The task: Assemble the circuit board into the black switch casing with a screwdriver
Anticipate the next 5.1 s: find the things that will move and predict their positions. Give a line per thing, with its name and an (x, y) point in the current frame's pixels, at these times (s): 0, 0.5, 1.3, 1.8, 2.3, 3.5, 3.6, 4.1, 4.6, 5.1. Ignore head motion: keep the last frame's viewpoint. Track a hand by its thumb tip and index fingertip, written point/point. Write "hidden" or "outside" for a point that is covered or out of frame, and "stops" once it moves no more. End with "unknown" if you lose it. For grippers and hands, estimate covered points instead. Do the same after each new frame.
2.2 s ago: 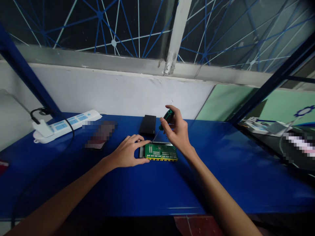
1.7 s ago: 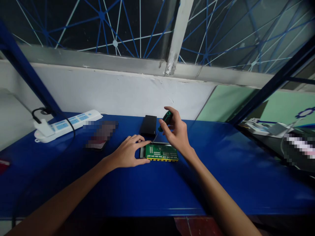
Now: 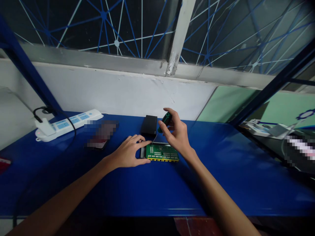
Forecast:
green and black screwdriver: (163, 125) (162, 124) (157, 125) (158, 124) (158, 122) (157, 123) (157, 123) (159, 124) (158, 124) (155, 122)
left hand: (150, 160)/(153, 143) (150, 160)/(152, 143) (153, 144)/(154, 142) (154, 139)/(157, 141) stops
right hand: (161, 123)/(163, 110) (161, 124)/(162, 110) (155, 127)/(156, 109) (156, 128)/(161, 106) (157, 127)/(160, 107) (156, 128)/(158, 109) (156, 128)/(158, 109) (158, 127)/(159, 108) (156, 131)/(159, 109) (158, 131)/(159, 108)

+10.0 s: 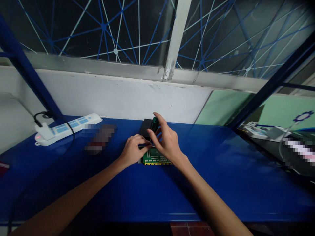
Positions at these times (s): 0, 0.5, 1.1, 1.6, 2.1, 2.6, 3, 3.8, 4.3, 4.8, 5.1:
green and black screwdriver: (154, 127) (151, 127) hidden (178, 135) stops
green circuit board on black base with yellow ports: (156, 157) (156, 157) (158, 156) (160, 155) (155, 139) (148, 132) (160, 119) (176, 117) (152, 135) (149, 138) (148, 139)
black switch casing cover: (146, 128) (146, 128) (146, 128) (146, 128) (146, 128) (146, 128) (146, 128) (145, 125) (137, 137) (137, 139) (137, 140)
left hand: (151, 145)/(152, 146) (150, 146)/(153, 146) (158, 153)/(156, 141) (160, 166)/(162, 150) (154, 144)/(156, 137) (140, 124)/(148, 131) (149, 108)/(156, 121) (145, 115)/(151, 124) (140, 132)/(144, 131) (143, 133)/(144, 130) (145, 134)/(146, 130)
right hand: (152, 131)/(155, 114) (153, 132)/(153, 115) (170, 119)/(176, 104) (175, 135)/(176, 128) (175, 127)/(181, 122) (152, 128)/(155, 137) (168, 117)/(167, 126) (184, 112)/(184, 125) (156, 125)/(162, 135) (153, 128)/(157, 138) (152, 129)/(156, 139)

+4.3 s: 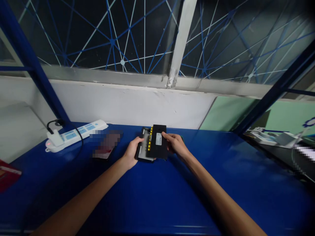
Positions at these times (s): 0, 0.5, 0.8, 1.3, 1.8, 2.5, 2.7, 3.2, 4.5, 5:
green and black screwdriver: (182, 139) (182, 139) (182, 139) (182, 139) (182, 139) (182, 139) (182, 139) (182, 139) (185, 144) (189, 133)
green circuit board on black base with yellow ports: (157, 142) (155, 145) (155, 146) (154, 146) (154, 145) (154, 146) (154, 147) (148, 144) (149, 154) (148, 157)
black switch casing cover: (144, 144) (144, 146) (144, 147) (144, 147) (144, 146) (150, 146) (150, 147) (146, 145) (150, 156) (149, 158)
left hand: (145, 139)/(150, 137) (149, 140)/(150, 136) (151, 141)/(151, 136) (151, 141)/(152, 138) (152, 141)/(151, 135) (151, 139)/(153, 136) (151, 140)/(153, 136) (151, 140)/(151, 137) (146, 163)/(153, 147) (144, 164)/(153, 150)
right hand: (162, 132)/(167, 142) (159, 135)/(163, 145) (158, 136)/(162, 146) (158, 137)/(160, 147) (158, 136)/(162, 145) (157, 137)/(160, 145) (156, 139)/(163, 150) (156, 139)/(160, 151) (180, 140)/(186, 144) (189, 129)/(191, 128)

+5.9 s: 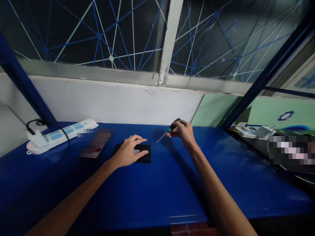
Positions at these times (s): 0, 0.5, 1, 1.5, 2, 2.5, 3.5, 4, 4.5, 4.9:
green and black screwdriver: (170, 129) (162, 133) (162, 131) (162, 129) (162, 128) (173, 123) (169, 122) (168, 123) (167, 132) (167, 143)
green circuit board on black base with yellow ports: (137, 153) (137, 153) (137, 153) (137, 153) (137, 153) (139, 153) (138, 144) (138, 144) (136, 149) (136, 152)
black switch casing cover: (140, 156) (140, 156) (140, 156) (140, 156) (140, 156) (141, 155) (140, 144) (140, 145) (138, 151) (138, 153)
left hand: (147, 151)/(148, 141) (149, 152)/(149, 153) (148, 148)/(149, 148) (144, 141)/(145, 142) (148, 145)/(146, 139) (150, 162)/(150, 140) (147, 149)/(147, 131) (148, 149)/(148, 131) (147, 158)/(147, 138) (145, 160)/(147, 143)
right hand: (173, 124)/(175, 123) (164, 127)/(166, 127) (165, 124)/(168, 124) (166, 123)/(170, 125) (167, 122)/(170, 124) (179, 118)/(182, 119) (175, 118)/(178, 119) (175, 118)/(177, 120) (169, 126)/(173, 130) (169, 141)/(172, 142)

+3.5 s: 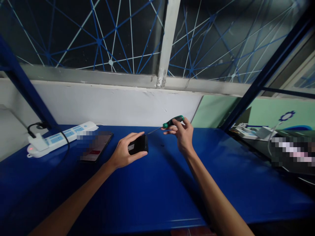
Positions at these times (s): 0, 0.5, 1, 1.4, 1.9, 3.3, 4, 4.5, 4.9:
green and black screwdriver: (167, 125) (166, 125) (166, 134) (166, 145) stops
green circuit board on black base with yellow ports: (135, 146) (135, 146) (134, 152) (135, 154) stops
black switch casing cover: (138, 147) (138, 147) (137, 153) (137, 156) stops
left hand: (145, 151)/(146, 133) (146, 151)/(146, 133) (146, 160)/(146, 140) (144, 163)/(146, 146) stops
right hand: (173, 120)/(176, 121) (172, 120)/(175, 122) (167, 128)/(171, 132) (168, 143)/(171, 144) (167, 144)/(171, 144) (166, 144)/(171, 146) (166, 144)/(171, 143) (166, 141)/(173, 144) (166, 145)/(171, 142)

